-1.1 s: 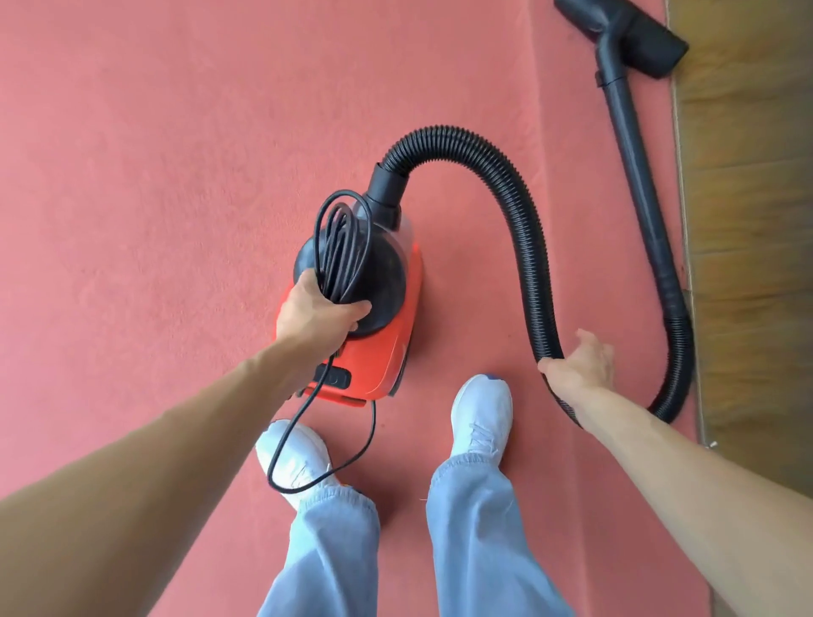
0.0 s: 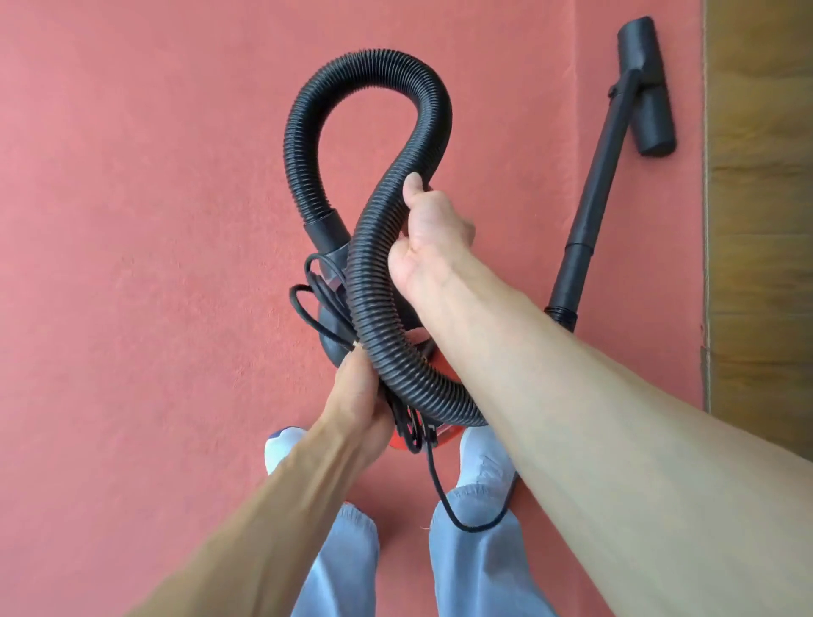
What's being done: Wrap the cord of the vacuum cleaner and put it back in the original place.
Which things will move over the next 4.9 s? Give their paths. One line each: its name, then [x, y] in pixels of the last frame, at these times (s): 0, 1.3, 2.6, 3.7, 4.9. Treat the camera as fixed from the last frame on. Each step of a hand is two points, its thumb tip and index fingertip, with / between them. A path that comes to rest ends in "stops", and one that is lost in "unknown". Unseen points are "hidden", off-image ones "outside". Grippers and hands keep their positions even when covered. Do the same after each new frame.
red and black vacuum cleaner with hose and cord: [381, 337] [319, 308] hidden hidden hidden
left hand: [415, 334]/[427, 338] [287, 259]/[294, 296] unknown
right hand: [395, 187]/[409, 197] [480, 271]/[430, 238] unknown

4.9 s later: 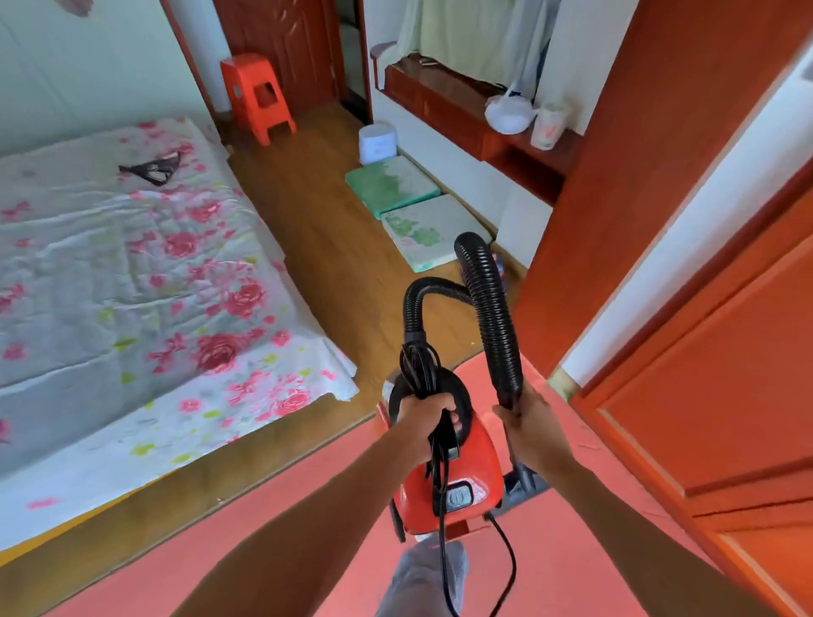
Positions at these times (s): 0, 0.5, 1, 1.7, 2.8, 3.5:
red and black vacuum cleaner with hose and cord: [438, 445] [435, 282] [408, 190] [377, 132] [386, 146] [417, 177]
left hand: [456, 412]/[449, 409] [446, 263]/[438, 257] [411, 178]/[409, 174] [385, 126]/[383, 123] [397, 142]/[396, 148] [425, 163]/[427, 174]
right hand: [495, 406]/[497, 383] [482, 255]/[480, 242] [431, 166]/[428, 157] [405, 118]/[404, 112] [408, 140]/[408, 137] [437, 169]/[440, 167]

